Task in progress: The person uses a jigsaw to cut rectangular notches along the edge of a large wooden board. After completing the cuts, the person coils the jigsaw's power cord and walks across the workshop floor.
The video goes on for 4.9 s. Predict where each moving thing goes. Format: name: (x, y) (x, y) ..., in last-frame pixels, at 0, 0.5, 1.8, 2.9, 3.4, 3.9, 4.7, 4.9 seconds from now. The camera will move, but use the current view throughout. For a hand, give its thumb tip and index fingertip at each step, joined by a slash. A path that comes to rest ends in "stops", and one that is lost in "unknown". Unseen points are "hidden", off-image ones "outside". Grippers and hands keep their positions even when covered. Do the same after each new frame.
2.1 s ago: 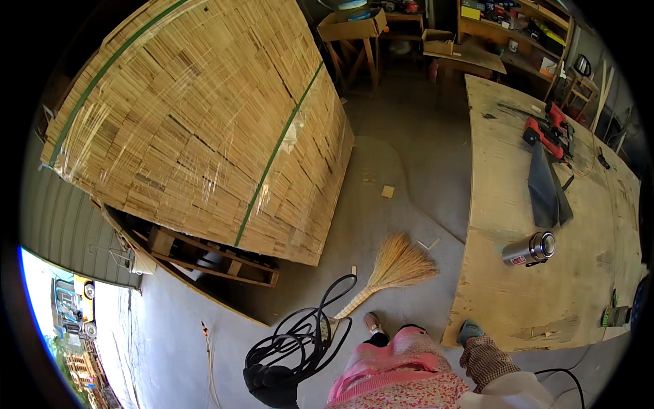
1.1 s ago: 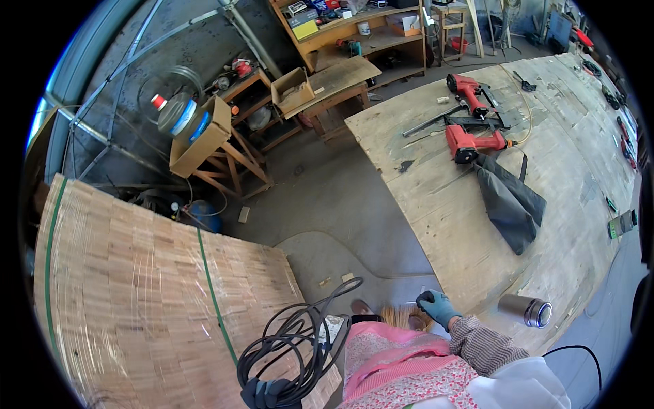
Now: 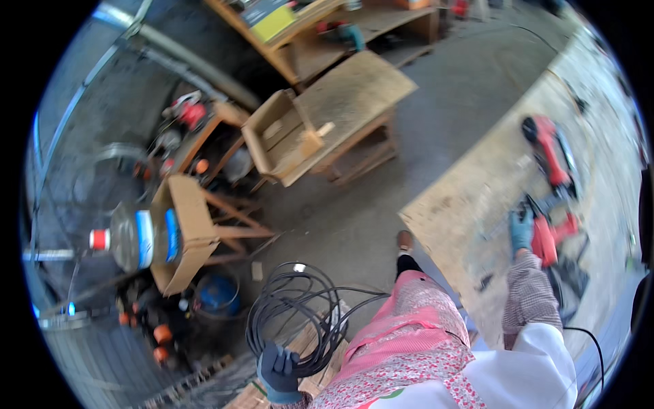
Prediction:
coiled black power cord: (296, 319) (288, 312) (252, 255) (253, 288) (251, 286) (253, 289) (255, 299) (248, 296)
small wooden block: hidden hidden (428, 152) (356, 129) (355, 130) (346, 131) (332, 210) (334, 215)
left hand: (267, 348)/(270, 364) (254, 334)/(256, 350) (224, 259)/(222, 274) (227, 300)/(230, 314) (225, 296)/(227, 311) (226, 300)/(228, 315) (234, 311)/(238, 325) (233, 304)/(235, 317)
right hand: (514, 213)/(522, 204) (521, 171)/(526, 167) (440, 149)/(426, 131) (362, 117)/(345, 115) (367, 120)/(350, 115) (346, 145)/(343, 116) (334, 217)/(330, 204) (336, 218)/(334, 211)

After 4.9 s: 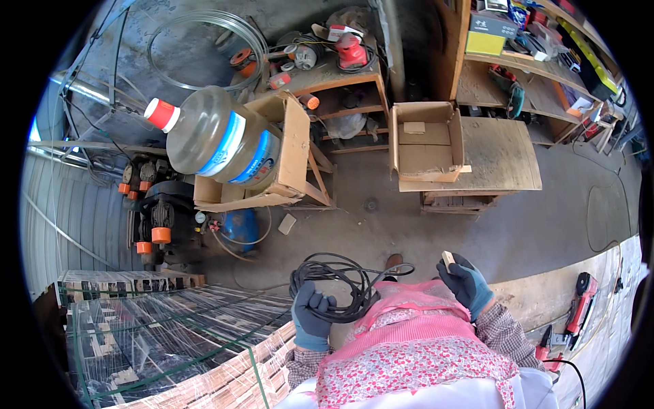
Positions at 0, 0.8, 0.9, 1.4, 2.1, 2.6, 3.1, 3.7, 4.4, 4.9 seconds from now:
coiled black power cord: (333, 287) (368, 224) (395, 220) (550, 231) (603, 197) (624, 215) (618, 161) (625, 153) hidden hidden
small wooden block: (449, 261) (440, 117) (440, 117) hidden hidden hidden hidden hidden hidden hidden
left hand: (310, 286)/(305, 301) (357, 211)/(347, 223) (382, 200)/(371, 213) (545, 204)/(535, 209) (600, 195)/(596, 191) (622, 203)/(619, 199) (618, 157)/(615, 153) (625, 144)/(623, 141) unknown
right hand: (453, 267)/(449, 256) (482, 278)/(480, 273) (490, 295)/(490, 289) (491, 315)/(492, 313) (483, 306)/(483, 309) (477, 328)/(476, 329) (568, 289)/(567, 290) (595, 272)/(595, 273) (613, 291)/(610, 295) unknown

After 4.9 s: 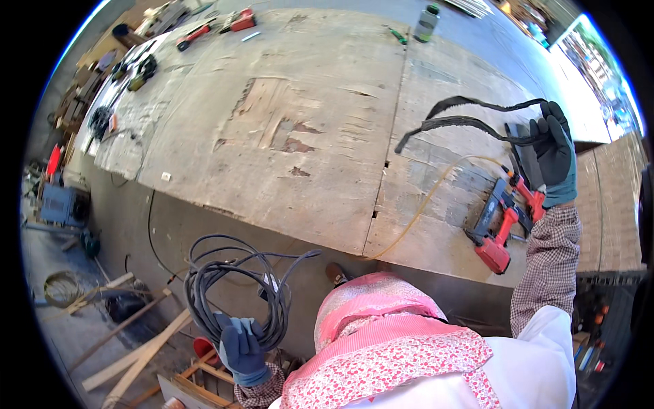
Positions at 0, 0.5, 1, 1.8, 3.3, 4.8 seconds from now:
coiled black power cord: (238, 294) (384, 281) (558, 312) (575, 289) (603, 266) (596, 165)
black tie strap: (480, 115) (560, 275) (589, 330) (631, 279) (589, 275) (604, 177)
left hand: (228, 329)/(227, 315) (386, 348)/(379, 295) (552, 342)/(550, 328) (577, 308)/(572, 309) (606, 258)/(604, 272) (597, 162)/(592, 153)
right hand: (552, 123)/(546, 105) (577, 279)/(569, 264) (594, 322)/(592, 316) (626, 276)/(631, 263) (586, 274)/(583, 270) (600, 168)/(599, 171)

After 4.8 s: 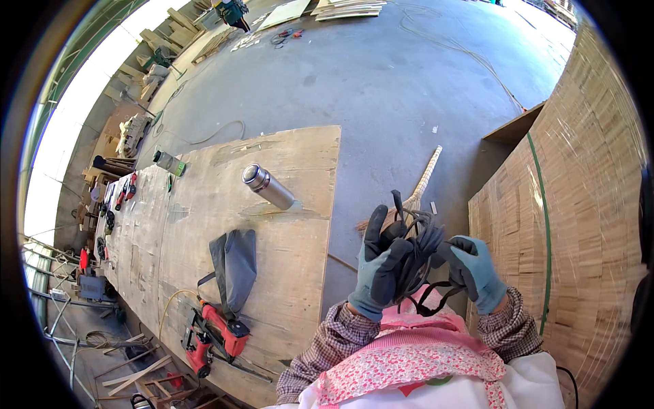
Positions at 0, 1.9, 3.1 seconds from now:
coiled black power cord: (411, 251) (319, 56) (235, 81)
black tie strap: (433, 297) (341, 40) (237, 63)
left hand: (404, 242)/(391, 210) (334, 38)/(322, 39) (240, 67)/(240, 70)
right hand: (445, 249)/(444, 259) (339, 43)/(334, 48) (234, 58)/(235, 61)

